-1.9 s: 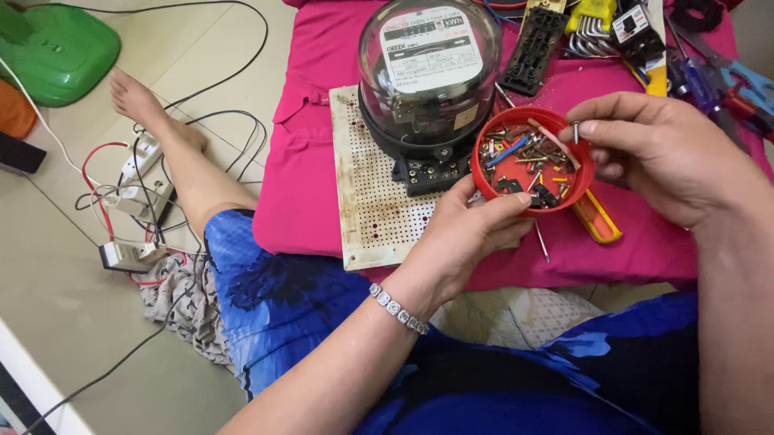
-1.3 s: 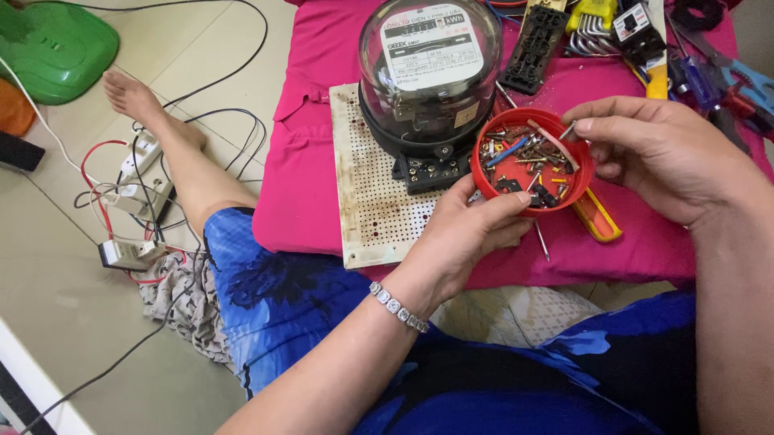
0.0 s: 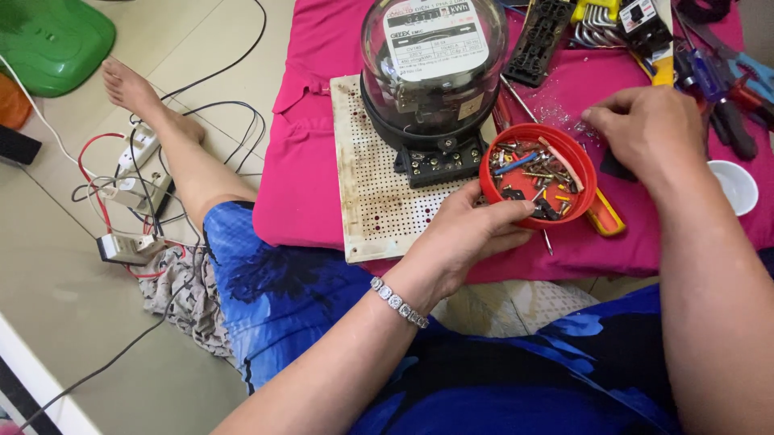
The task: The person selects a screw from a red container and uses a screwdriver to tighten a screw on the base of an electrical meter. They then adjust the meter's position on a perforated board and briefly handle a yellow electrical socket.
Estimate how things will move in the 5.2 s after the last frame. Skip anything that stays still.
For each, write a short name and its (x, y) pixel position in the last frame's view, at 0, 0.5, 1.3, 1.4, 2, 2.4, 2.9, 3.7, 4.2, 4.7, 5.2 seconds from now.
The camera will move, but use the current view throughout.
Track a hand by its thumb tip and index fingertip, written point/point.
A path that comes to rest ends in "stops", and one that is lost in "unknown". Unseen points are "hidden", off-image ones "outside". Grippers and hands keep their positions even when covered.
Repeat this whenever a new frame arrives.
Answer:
red round container of screws: (537, 175) (532, 161) (536, 161) (535, 161) (525, 165) (530, 169) (530, 165) (531, 162) stops
small dark flat piece: (513, 195) (513, 195) (616, 99) (613, 117) (596, 113) (571, 124) stops
left hand: (525, 208)/(521, 193) (521, 204)/(514, 179) (525, 204)/(518, 176) (522, 205)/(514, 177) (517, 206)/(511, 187) (519, 210)/(512, 188) (518, 206)/(512, 184) stops
right hand: (592, 112)/(610, 111) (583, 143)/(576, 120) (635, 104)/(640, 90) (634, 119)/(637, 111) (614, 114)/(623, 106) (588, 123)/(597, 121) (580, 169)/(572, 159) (573, 175)/(552, 177) (583, 161)/(570, 148) (543, 172)/(530, 161) (588, 149)/(574, 135)

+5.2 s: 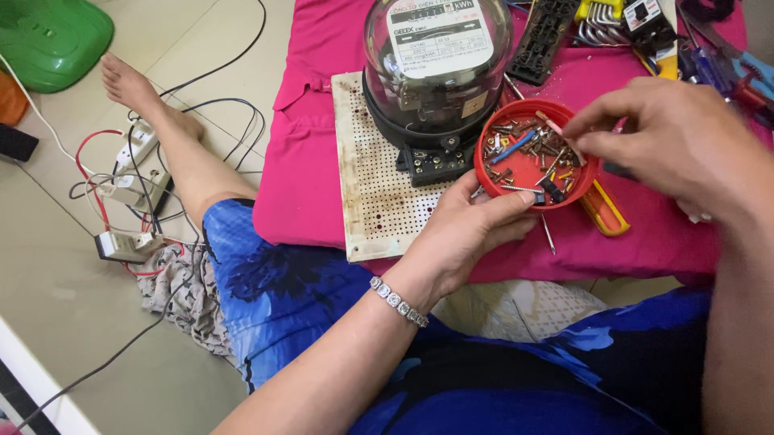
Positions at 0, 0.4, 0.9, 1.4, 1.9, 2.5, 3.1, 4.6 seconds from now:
red round container of screws: (537, 156) (538, 157) (536, 157) (537, 155) (533, 155) (527, 159) (515, 177) (530, 170)
left hand: (524, 199)/(518, 176) (525, 200)/(520, 174) (524, 201)/(520, 173) (523, 201)/(519, 176) (521, 198)/(515, 177) (517, 199)/(510, 178) (500, 220)/(498, 193) (511, 214)/(507, 188)
right hand: (593, 146)/(579, 132) (583, 162)/(571, 143) (572, 165)/(563, 145) (591, 138)/(584, 129) (569, 168)/(561, 159) (547, 187)/(543, 171) (643, 97)/(651, 77) (605, 145)/(598, 135)

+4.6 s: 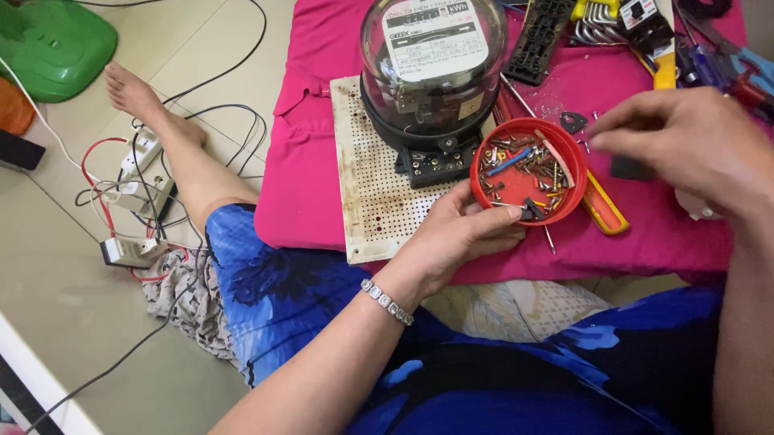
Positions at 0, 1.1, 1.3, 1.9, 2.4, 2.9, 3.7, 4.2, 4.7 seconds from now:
right hand: (604, 145)/(598, 135) (552, 186)/(555, 181) (575, 156)/(564, 159) (634, 130)/(638, 129) (647, 124)/(652, 118) (581, 171)/(575, 161) (577, 166)/(561, 158) (574, 151)/(558, 148) (579, 142)/(562, 133)

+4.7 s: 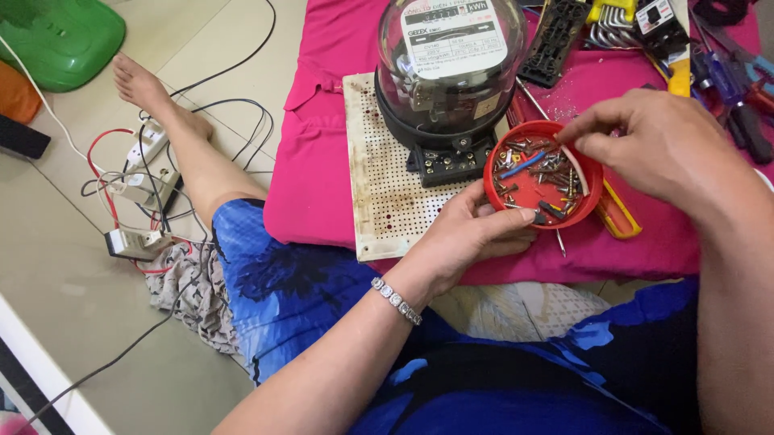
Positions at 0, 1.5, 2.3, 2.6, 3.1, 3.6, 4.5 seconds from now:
small metal screw: hidden (539, 152) (553, 134) (556, 134) (549, 122) (555, 123) hidden
right hand: (591, 144)/(573, 135) (552, 148)/(550, 140) (562, 145)/(559, 121) (564, 144)/(558, 116) (561, 126)/(551, 115) (569, 125)/(561, 113) (582, 145)/(601, 140)

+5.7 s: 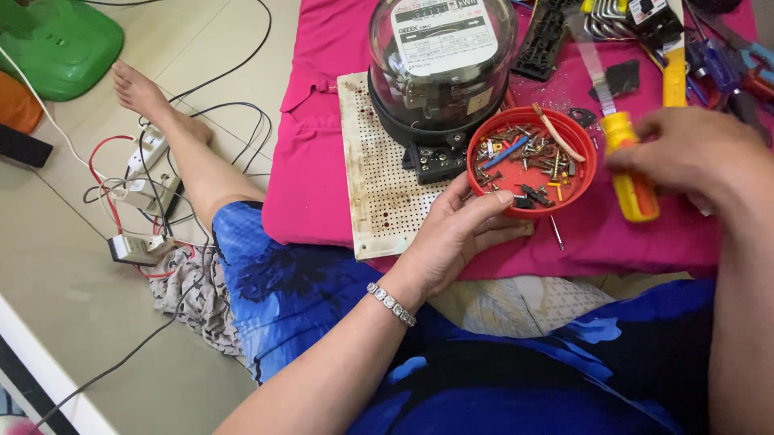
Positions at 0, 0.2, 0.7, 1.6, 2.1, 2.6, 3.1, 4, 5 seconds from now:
red round container of screws: (531, 161) (531, 163) (533, 165) (534, 166) (532, 161) (534, 160) (537, 161) (531, 161) (515, 216)
yellow and red screwdriver: (622, 143) (650, 149) (615, 89) stops
long brass screw: hidden hidden hidden hidden hidden hidden hidden (547, 177) (537, 103)
left hand: (502, 199)/(510, 171) (504, 201)/(512, 175) (506, 200)/(515, 175) (510, 208)/(516, 176) (511, 208)/(515, 172) (512, 212)/(515, 173) (513, 210)/(515, 175) (515, 209)/(514, 172) (479, 241)/(493, 218)
right hand: (609, 163)/(646, 153) (639, 169)/(679, 189) (636, 132)/(673, 113) (557, 177)/(562, 172) (556, 184)/(543, 169) (540, 197)/(535, 177) (589, 161)/(577, 150) (563, 165)/(591, 165) (561, 102)/(550, 104)

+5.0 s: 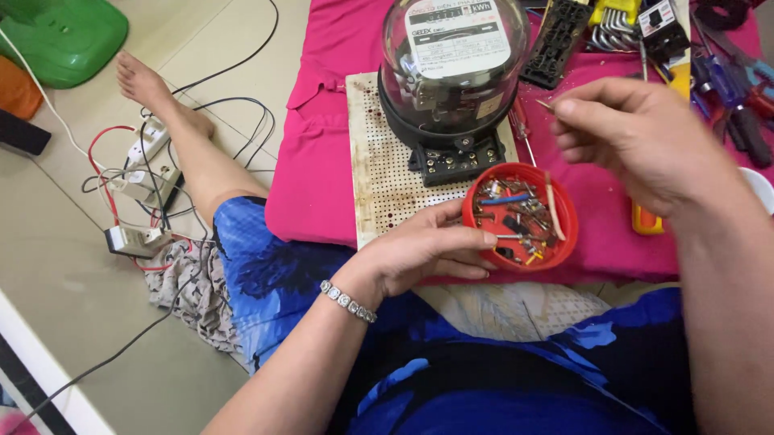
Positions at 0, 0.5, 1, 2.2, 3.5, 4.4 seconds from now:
red round container of screws: (520, 216) (514, 216) (513, 216) (515, 217) (519, 231) (519, 232)
long brass screw: (545, 105) (553, 101) (570, 78) (504, 128) hidden hidden
left hand: (485, 240)/(498, 218) (480, 239)/(494, 223) (481, 241)/(495, 222) (484, 242)/(498, 223) (487, 251)/(500, 232) (487, 250)/(497, 237)
right hand: (569, 106)/(558, 107) (571, 90)/(565, 104) (577, 85)/(567, 86) (524, 129)/(516, 119) (471, 172)/(473, 158) (458, 168)/(490, 169)

